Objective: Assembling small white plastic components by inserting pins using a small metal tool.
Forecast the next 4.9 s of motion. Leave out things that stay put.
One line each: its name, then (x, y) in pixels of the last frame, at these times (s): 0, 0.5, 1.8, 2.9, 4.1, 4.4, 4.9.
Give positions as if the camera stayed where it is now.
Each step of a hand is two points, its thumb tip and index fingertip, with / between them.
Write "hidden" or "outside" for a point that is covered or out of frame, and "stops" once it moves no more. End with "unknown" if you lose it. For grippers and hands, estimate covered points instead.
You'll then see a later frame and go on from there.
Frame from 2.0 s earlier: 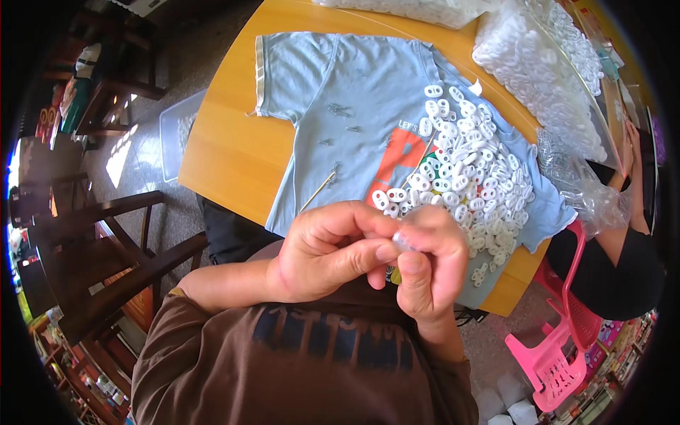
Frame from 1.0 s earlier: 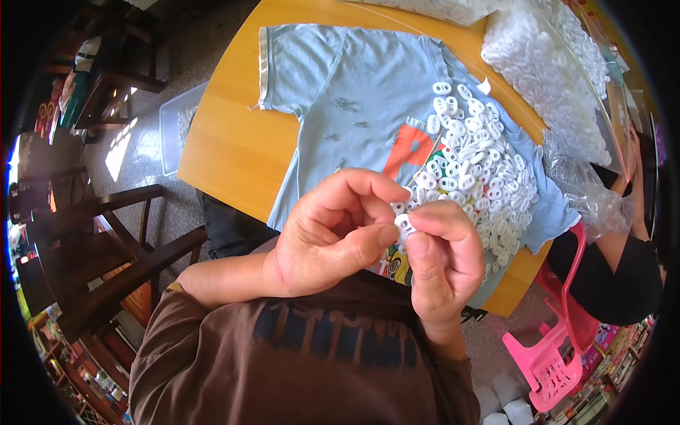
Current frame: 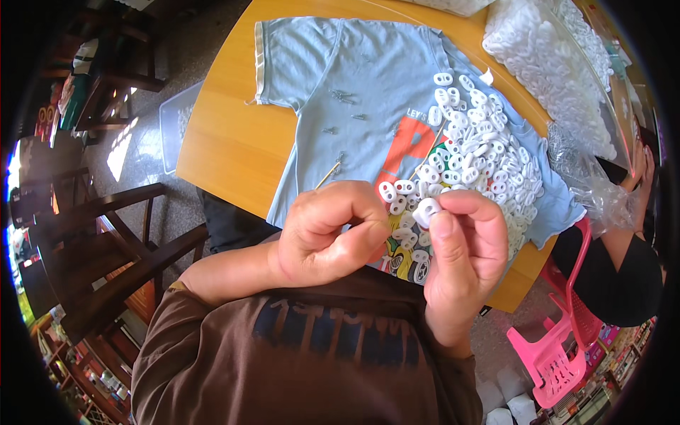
white oval plastic cord lock: (427, 212) (501, 194) (494, 197) (484, 194) (483, 203) (494, 212) (492, 207)
thin wooden toothpick: (429, 151) (429, 151) hidden (463, 194) (458, 210) (472, 206) (473, 202)
left hand: (384, 232)/(376, 237) (405, 181)/(404, 178) (423, 134)/(407, 132) (429, 197)/(446, 187) (430, 211)/(444, 205) (442, 209)/(456, 203) (446, 207)/(460, 194)
right hand: (440, 222)/(447, 199) (517, 200)/(509, 170) (513, 203)/(506, 181) (496, 198)/(505, 185) (478, 225)/(483, 181) (505, 233)/(490, 185) (510, 223)/(486, 177)

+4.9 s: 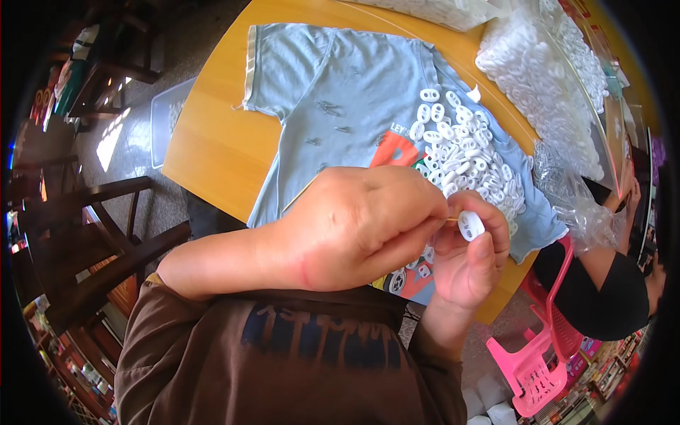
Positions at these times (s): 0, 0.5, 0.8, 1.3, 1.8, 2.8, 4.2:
white oval plastic cord lock: (471, 225) (459, 216) (451, 215) (435, 230) (434, 217) (424, 222) (376, 232)
thin wooden toothpick: (450, 220) hidden hidden hidden (382, 159) (359, 158) (359, 158)
left hand: (424, 223)/(438, 211) (409, 222)/(433, 206) (401, 223)/(434, 198) (403, 220)/(421, 214) (356, 156)/(374, 142) (413, 227)/(410, 234) (373, 180)/(373, 209)
right hand: (488, 242)/(466, 195) (479, 231)/(454, 187) (453, 232)/(446, 190) (418, 247)/(439, 207) (419, 227)/(444, 198) (436, 230)/(436, 217) (391, 236)/(398, 208)

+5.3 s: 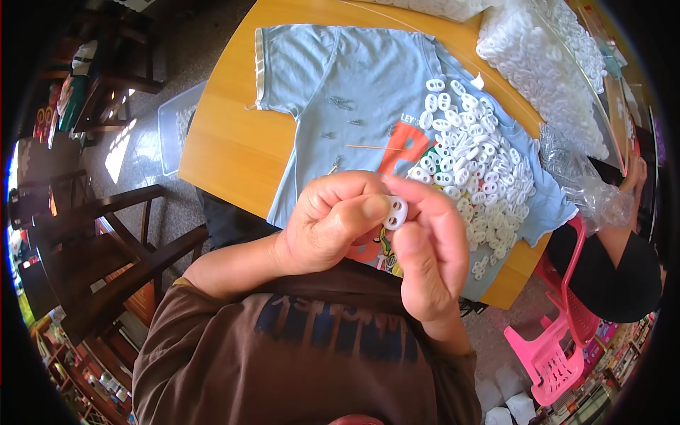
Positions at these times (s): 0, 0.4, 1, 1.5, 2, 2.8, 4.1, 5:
white oval plastic cord lock: (395, 212) (391, 219) (394, 226) (382, 230) (406, 228) (385, 227) (384, 242) (385, 243)
left hand: (375, 194)/(368, 226) (375, 202)/(365, 231) (374, 209)/(365, 238) (367, 231)/(360, 252) (379, 242)/(367, 224) (379, 243)/(368, 239) (387, 266)/(376, 208) (390, 256)/(366, 218)
right hand: (397, 230)/(395, 183) (376, 234)/(386, 196) (382, 237)/(389, 202) (376, 237)/(386, 199) (417, 230)/(393, 218) (393, 217)/(388, 234) (398, 215)/(385, 238) (401, 217)/(387, 242)

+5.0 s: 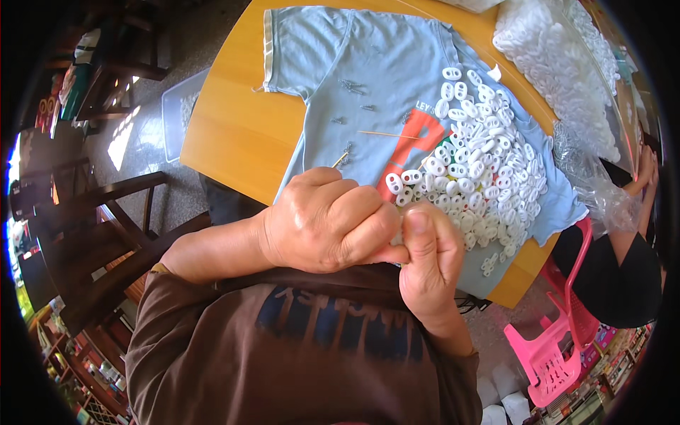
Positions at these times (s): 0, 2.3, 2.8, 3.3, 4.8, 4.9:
white oval plastic cord lock: (397, 236) (378, 256) (391, 226) (394, 218) (390, 274) (385, 288)
left hand: (402, 249)/(378, 209) (358, 247)/(353, 264) (366, 228)/(366, 243) (383, 236)/(374, 207) (377, 280)/(380, 256) (375, 295)/(375, 275)
right hand: (417, 209)/(399, 235) (354, 266)/(365, 228) (372, 241)/(381, 184) (400, 226)/(386, 184) (386, 290)/(394, 254) (380, 301)/(388, 270)

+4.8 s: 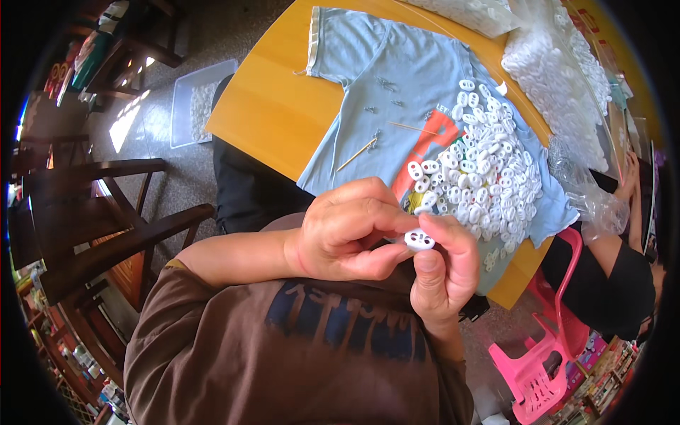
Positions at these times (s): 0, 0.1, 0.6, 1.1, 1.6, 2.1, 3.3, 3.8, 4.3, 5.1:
white oval plastic cord lock: (419, 240) (413, 254) (382, 341) (382, 328) (385, 329) (387, 325) hidden hidden hidden (205, 246)
left hand: (403, 249)/(411, 222) (401, 264)/(406, 240) (370, 339)/(378, 326) (369, 327)/(376, 313) (370, 329)/(380, 313) (371, 325)/(381, 311) (281, 222)/(280, 212) (236, 229)/(237, 230) (228, 255)/(229, 255) (203, 244)/(204, 245)
right hand: (415, 256)/(424, 219) (408, 268)/(418, 235) (377, 350)/(390, 326) (377, 338)/(389, 311) (380, 339)/(392, 312) (380, 334)/(393, 308) (408, 270)/(419, 238) (402, 258)/(398, 238) (391, 263)/(386, 239) (383, 256)/(377, 241)

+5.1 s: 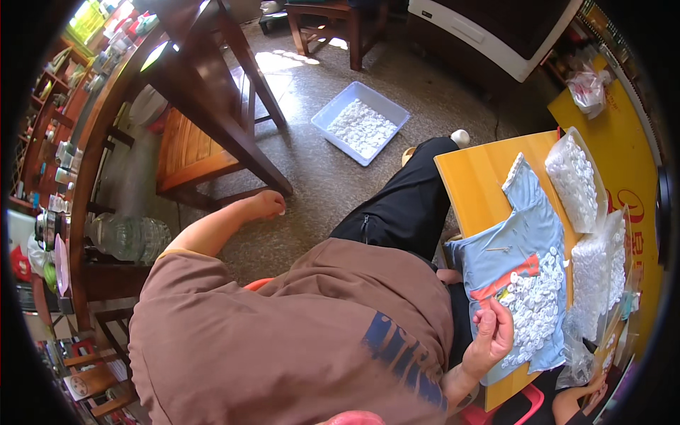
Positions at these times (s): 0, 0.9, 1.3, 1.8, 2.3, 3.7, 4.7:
white oval plastic cord lock: (282, 211) (227, 151) hidden hidden hidden hidden hidden
left hand: (282, 209)/(281, 210) (230, 147)/(230, 150) (251, 179)/(250, 176) (478, 245)/(495, 249) (473, 319)/(485, 324) (488, 290)/(510, 288) (475, 281)/(498, 279)
right hand: (489, 311)/(490, 301) (496, 324)/(497, 312) (525, 336)/(530, 327) (542, 330)/(548, 324) (540, 330)/(546, 326) (539, 262)/(542, 256) (527, 247)/(530, 245)

